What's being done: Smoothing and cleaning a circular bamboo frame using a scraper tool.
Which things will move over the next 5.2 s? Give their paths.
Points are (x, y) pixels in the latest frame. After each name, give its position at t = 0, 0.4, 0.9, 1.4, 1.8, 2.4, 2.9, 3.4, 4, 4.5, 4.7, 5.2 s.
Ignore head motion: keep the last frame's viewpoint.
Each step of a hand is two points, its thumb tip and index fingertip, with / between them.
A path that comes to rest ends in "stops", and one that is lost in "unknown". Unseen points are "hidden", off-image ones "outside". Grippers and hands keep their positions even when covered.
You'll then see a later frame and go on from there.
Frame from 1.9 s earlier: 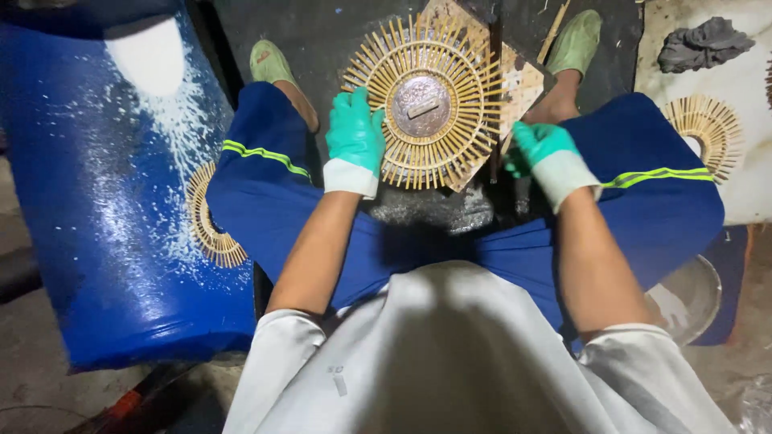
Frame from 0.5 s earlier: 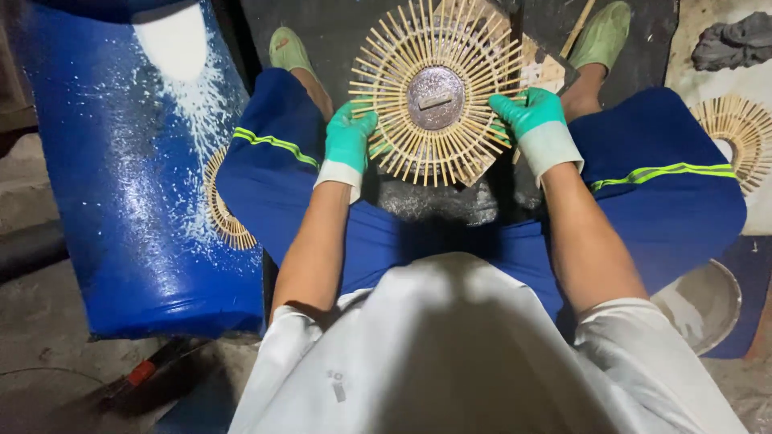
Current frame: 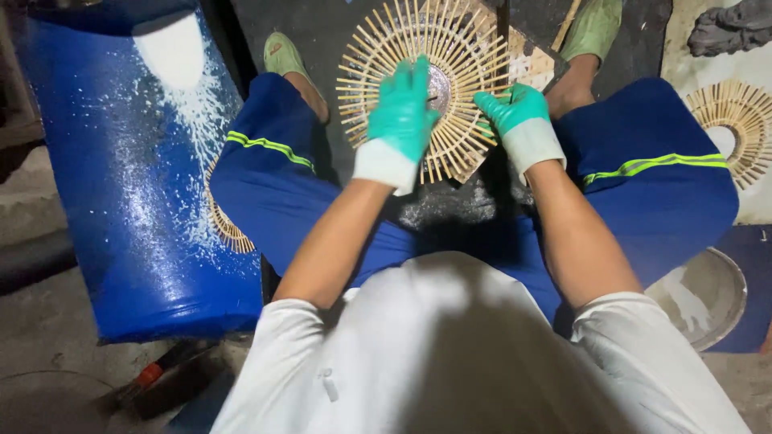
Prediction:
left hand: (427, 112)/(416, 56) (420, 101)/(433, 58) (435, 120)/(427, 60) (431, 129)/(416, 66) (426, 112)/(427, 61) (416, 119)/(408, 83) (399, 112)/(404, 85) (402, 105)/(408, 84) (355, 73)/(363, 56) (341, 100)/(346, 92) (355, 109)/(357, 104) (398, 104)/(372, 68)
right hand: (477, 102)/(481, 97) (483, 105)/(488, 122) (484, 96)/(500, 112) (481, 91)/(492, 90) (479, 100)/(500, 99) (490, 98)/(495, 113) (485, 94)/(493, 107) (483, 106)/(486, 121) (516, 81)/(498, 76) (503, 76)/(503, 85) (516, 79)/(516, 91) (532, 71)/(549, 87)

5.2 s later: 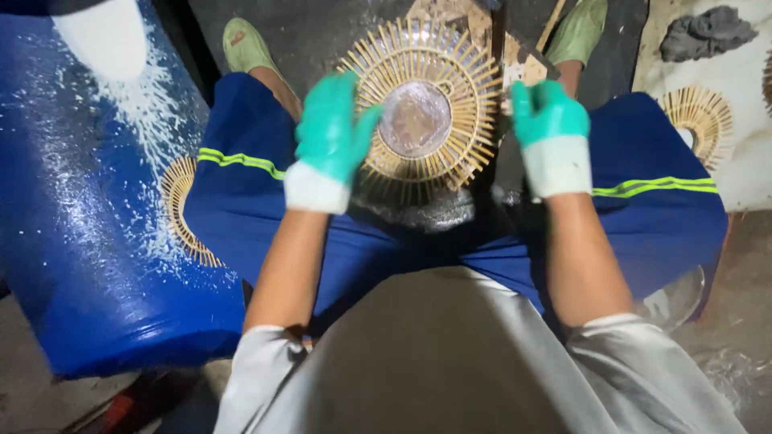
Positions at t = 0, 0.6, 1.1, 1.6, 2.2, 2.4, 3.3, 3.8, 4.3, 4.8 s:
circular bamboo sunburst frame: (416, 115) (424, 102) (425, 110) (433, 103) (435, 108) (436, 107) (429, 100) (421, 97) (425, 102) (423, 104)
left hand: (378, 114)/(352, 77) (434, 115)/(399, 35) (434, 110)/(403, 34) (428, 111)/(392, 34) (420, 114)/(388, 45) (425, 115)/(394, 43) (415, 114)/(377, 45) (375, 106)/(350, 65) (362, 107)/(353, 93) (437, 110)/(428, 22)
right hand: (514, 89)/(529, 104) (454, 42)/(476, 48) (459, 58)/(486, 66) (489, 23)/(512, 35) (490, 22)/(511, 40) (497, 35)/(518, 59) (470, 36)/(497, 44) (506, 26)/(520, 36) (555, 64)/(555, 97) (461, 54)/(486, 66)

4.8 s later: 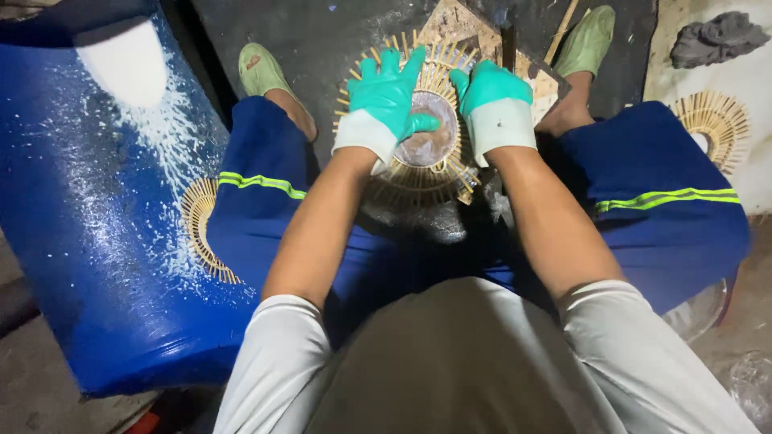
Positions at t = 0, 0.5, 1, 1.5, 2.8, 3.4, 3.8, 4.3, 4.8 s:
left hand: (433, 129)/(419, 43) (427, 136)/(406, 56) (419, 132)/(373, 63) (403, 141)/(351, 76) (418, 134)/(365, 63) (404, 135)/(338, 83) (352, 125)/(328, 109) (364, 122)/(324, 105) (370, 129)/(316, 97)
right hand: (455, 72)/(480, 81) (474, 49)/(499, 53) (462, 69)/(488, 89) (505, 59)/(515, 84) (485, 114)/(512, 112) (481, 104)/(504, 109) (540, 110)/(548, 113) (470, 145)/(477, 133) (478, 110)/(514, 97)

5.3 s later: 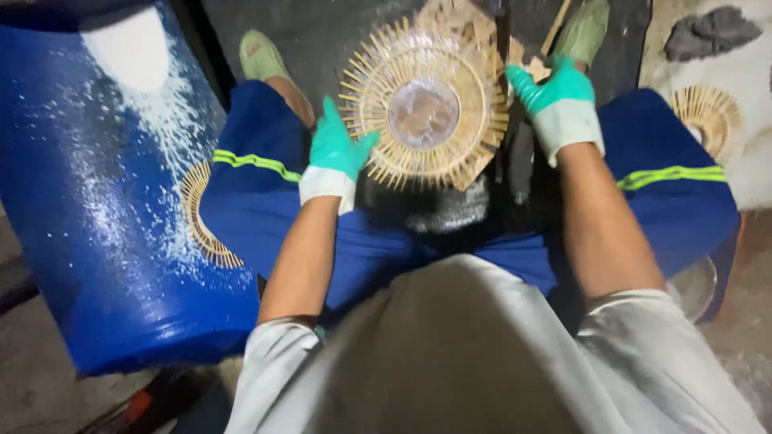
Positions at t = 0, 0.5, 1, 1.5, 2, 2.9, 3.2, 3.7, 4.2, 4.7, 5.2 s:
circular bamboo sunburst frame: (423, 110) (424, 102) (428, 112) (435, 108) (423, 101) (419, 106) (416, 108) (413, 99) (412, 100) (415, 103) (504, 119)
left hand: (375, 135)/(323, 94) (403, 102)/(338, 52) (422, 115)/(390, 41) (435, 121)/(417, 36) (348, 101)/(329, 77) (364, 115)/(317, 82) (395, 119)/(351, 65) (392, 128)/(345, 75) (346, 114)/(315, 93) (340, 99)/(344, 104) (491, 152)/(491, 114)
right hand: (506, 73)/(543, 62) (478, 88)/(502, 94) (477, 69)/(505, 76) (466, 45)/(491, 47) (558, 59)/(559, 86) (501, 104)/(528, 92) (476, 85)/(496, 103) (484, 44)/(503, 66) (462, 124)/(474, 126) (464, 90)/(481, 94) (504, 86)/(504, 103)

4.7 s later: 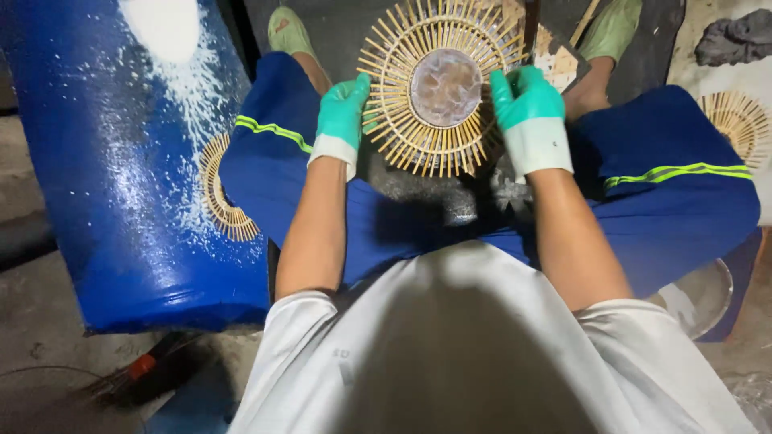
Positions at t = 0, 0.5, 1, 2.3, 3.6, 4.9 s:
circular bamboo sunburst frame: (444, 87) (536, 108) (508, 76) (416, 58) stops
long dark metal scraper tool: (530, 36) hidden hidden (603, 168) (539, 259) (486, 223)
left hand: (366, 78)/(369, 85) (521, 141)/(525, 101) (498, 83)/(502, 44) (428, 93)/(445, 35) (440, 97)/(440, 18) (437, 89)/(453, 26)
right hand: (497, 75)/(515, 81) (538, 74)/(536, 93) (545, 71)/(546, 88) (553, 101)/(529, 120) (570, 155)/(571, 126) (538, 153)/(538, 134)

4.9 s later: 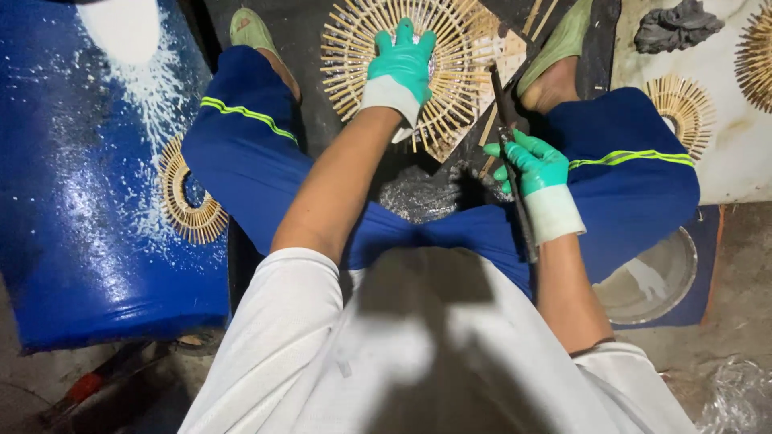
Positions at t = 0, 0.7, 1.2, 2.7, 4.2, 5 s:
left hand: (418, 93)/(434, 39) (421, 85)/(437, 42) (420, 90)/(429, 34) (421, 73)/(430, 42) (409, 98)/(423, 33) (414, 89)/(422, 29)
right hand: (511, 149)/(508, 134) (510, 146)/(510, 132) (512, 146)/(510, 132) (511, 144)/(508, 132) (509, 136)/(506, 125) (508, 133)/(505, 121)

